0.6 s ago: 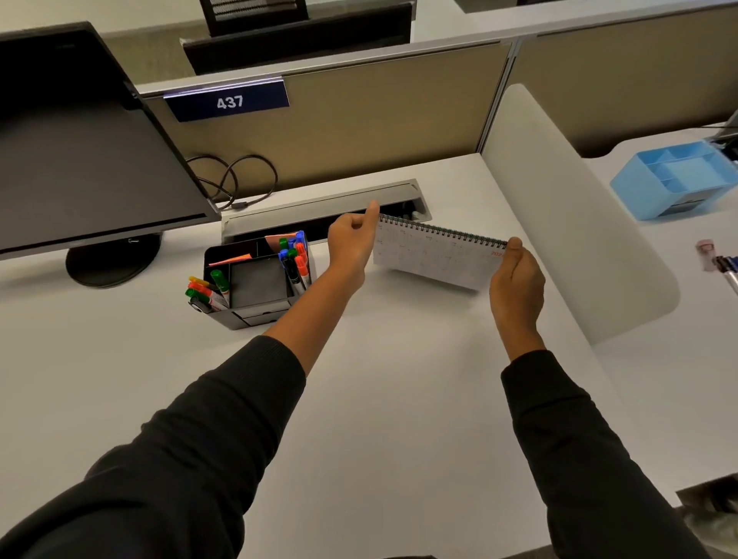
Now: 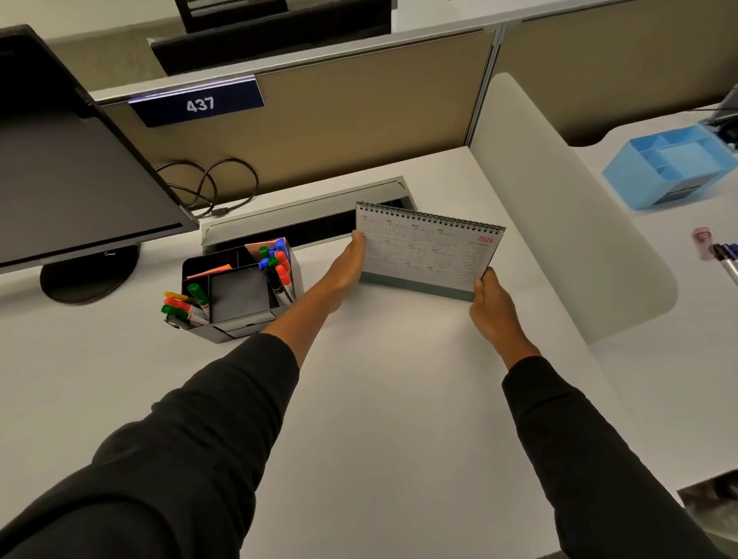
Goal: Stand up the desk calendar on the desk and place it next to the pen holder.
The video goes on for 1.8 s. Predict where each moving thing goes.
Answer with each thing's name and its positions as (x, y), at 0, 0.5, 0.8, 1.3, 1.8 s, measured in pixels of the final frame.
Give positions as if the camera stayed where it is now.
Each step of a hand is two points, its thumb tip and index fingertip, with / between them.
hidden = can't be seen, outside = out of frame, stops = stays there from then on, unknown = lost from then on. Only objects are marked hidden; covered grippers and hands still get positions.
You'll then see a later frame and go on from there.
left hand: (361, 232)/(372, 233) (356, 237)/(368, 245) (353, 242)/(366, 252) (342, 246)/(360, 256) (344, 270)/(339, 260)
right hand: (479, 283)/(472, 274) (474, 298)/(468, 281) (473, 304)/(467, 292) (464, 304)/(466, 293) (474, 318)/(488, 296)

